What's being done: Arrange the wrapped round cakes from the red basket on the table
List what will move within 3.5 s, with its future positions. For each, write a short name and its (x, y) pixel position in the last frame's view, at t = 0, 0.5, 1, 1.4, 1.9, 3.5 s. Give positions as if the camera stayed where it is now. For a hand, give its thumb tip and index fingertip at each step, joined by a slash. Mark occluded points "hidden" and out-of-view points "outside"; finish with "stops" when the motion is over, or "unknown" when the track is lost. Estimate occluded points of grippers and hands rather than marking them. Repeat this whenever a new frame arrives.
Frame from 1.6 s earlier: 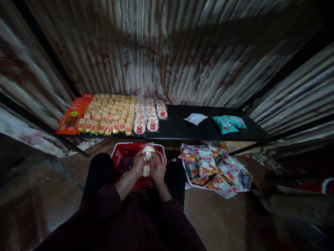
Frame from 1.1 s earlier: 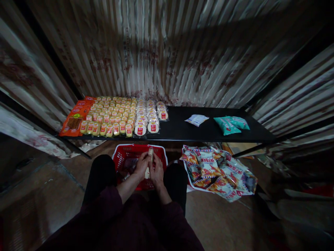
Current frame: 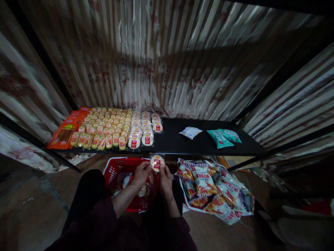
wrapped round white cake with red label: (157, 163) (162, 151) (166, 139) (165, 133) (163, 131) (160, 130)
left hand: (153, 166)/(152, 166) (157, 155)/(156, 153) (160, 146)/(158, 141) (162, 144)/(162, 137) (163, 141)/(163, 135) (163, 139)/(162, 135)
right hand: (161, 166)/(159, 163) (166, 155)/(166, 150) (169, 142)/(169, 139) (168, 137)/(169, 134) (167, 135)/(167, 132) (165, 136)/(166, 132)

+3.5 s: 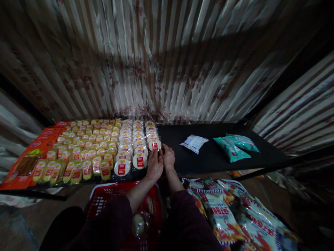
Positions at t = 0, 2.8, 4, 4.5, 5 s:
wrapped round white cake with red label: (138, 224) (129, 211) (131, 222) (131, 204) (131, 201)
right hand: (162, 151)/(162, 145) (134, 217)/(135, 211) (131, 218)/(134, 208) (133, 219)/(134, 206) (133, 219)/(137, 204)

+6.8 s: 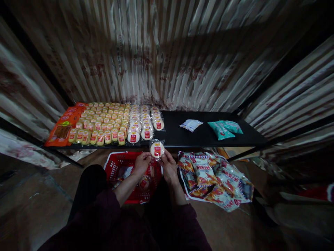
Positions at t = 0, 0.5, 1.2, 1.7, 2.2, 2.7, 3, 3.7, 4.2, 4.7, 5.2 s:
wrapped round white cake with red label: (157, 150) (157, 148) (143, 155) (142, 160) (145, 163) (151, 164) (154, 158) (160, 145) (164, 138) (162, 131) (162, 130)
left hand: (152, 157)/(152, 155) (151, 156)/(152, 153) (146, 158)/(146, 158) (141, 160)/(143, 159) (146, 164)/(146, 164) (150, 167)/(148, 163) (151, 162)/(151, 157) (154, 150)/(156, 144) (159, 145)/(161, 137) (161, 138)/(161, 131) (161, 138)/(162, 131)
right hand: (162, 154)/(162, 149) (163, 153)/(162, 149) (143, 168)/(144, 159) (149, 166)/(147, 159) (147, 168)/(148, 161) (156, 165)/(151, 166) (161, 160)/(157, 160) (166, 147)/(165, 144) (169, 139)/(167, 136) (168, 132)/(167, 130) (166, 131)/(165, 130)

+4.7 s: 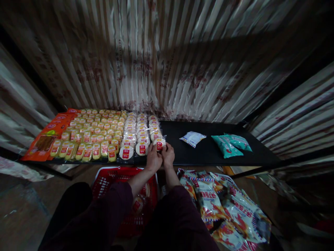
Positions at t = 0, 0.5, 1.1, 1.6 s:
left hand: (157, 154)/(158, 145) (158, 154)/(160, 145) (160, 156)/(160, 147) (159, 161)/(162, 150)

